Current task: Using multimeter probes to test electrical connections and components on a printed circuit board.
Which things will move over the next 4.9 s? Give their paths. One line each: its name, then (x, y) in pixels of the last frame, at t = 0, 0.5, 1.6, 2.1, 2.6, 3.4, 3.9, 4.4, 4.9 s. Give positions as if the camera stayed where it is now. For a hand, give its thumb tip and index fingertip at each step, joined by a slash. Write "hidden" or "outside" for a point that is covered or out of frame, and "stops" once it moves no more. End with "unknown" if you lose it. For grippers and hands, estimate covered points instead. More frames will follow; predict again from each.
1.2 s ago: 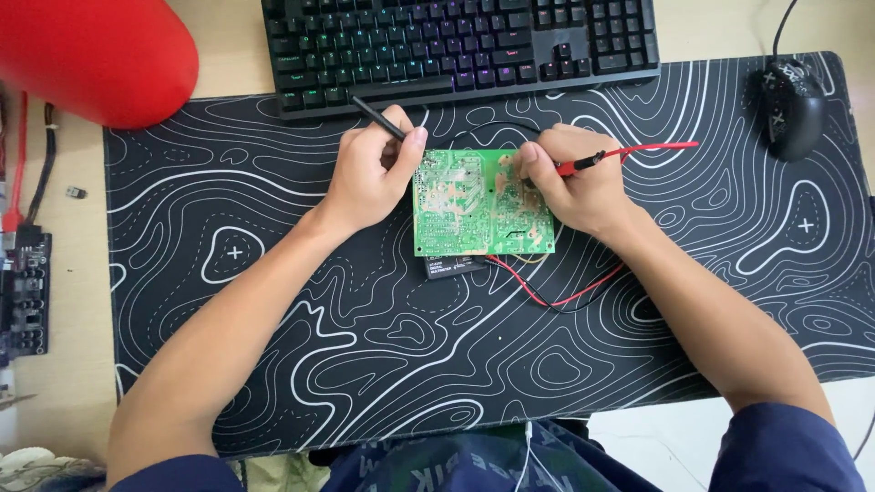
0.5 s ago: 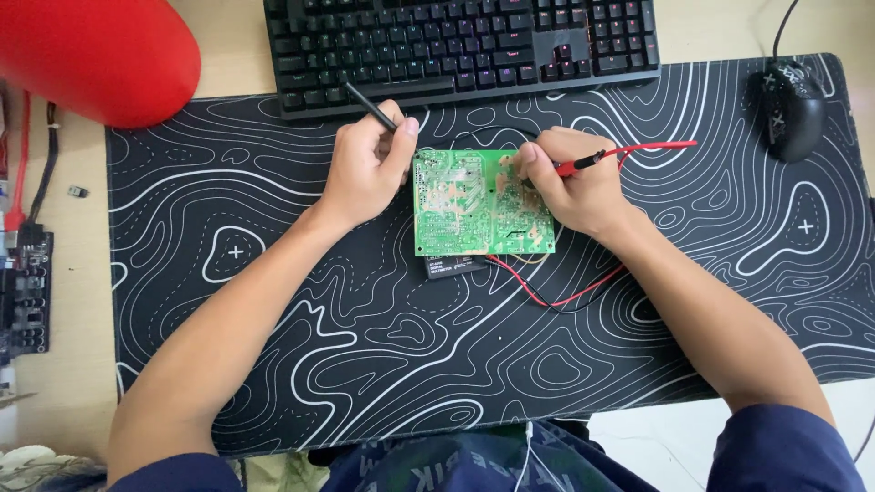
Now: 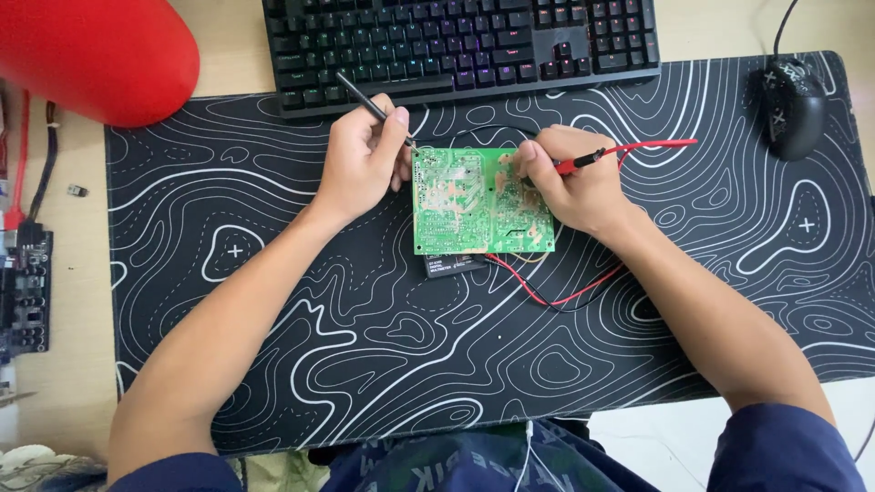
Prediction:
black multimeter probe: (373, 108) (374, 107) (370, 112) (378, 115) (377, 120) (390, 116) (387, 117) (397, 103) (394, 107)
left hand: (403, 112)/(411, 145) (405, 112)/(410, 140) (404, 116)/(404, 144) (404, 116)/(398, 142) (404, 127)/(400, 147) (424, 131)/(405, 155) (423, 129)/(406, 157) (422, 127)/(413, 133) (415, 137)/(416, 136)
right hand: (523, 140)/(525, 177) (524, 140)/(526, 177) (525, 145)/(527, 179) (529, 142)/(537, 175) (529, 137)/(537, 173) (518, 148)/(535, 181) (520, 148)/(536, 180) (520, 147)/(539, 179) (521, 145)/(549, 178)

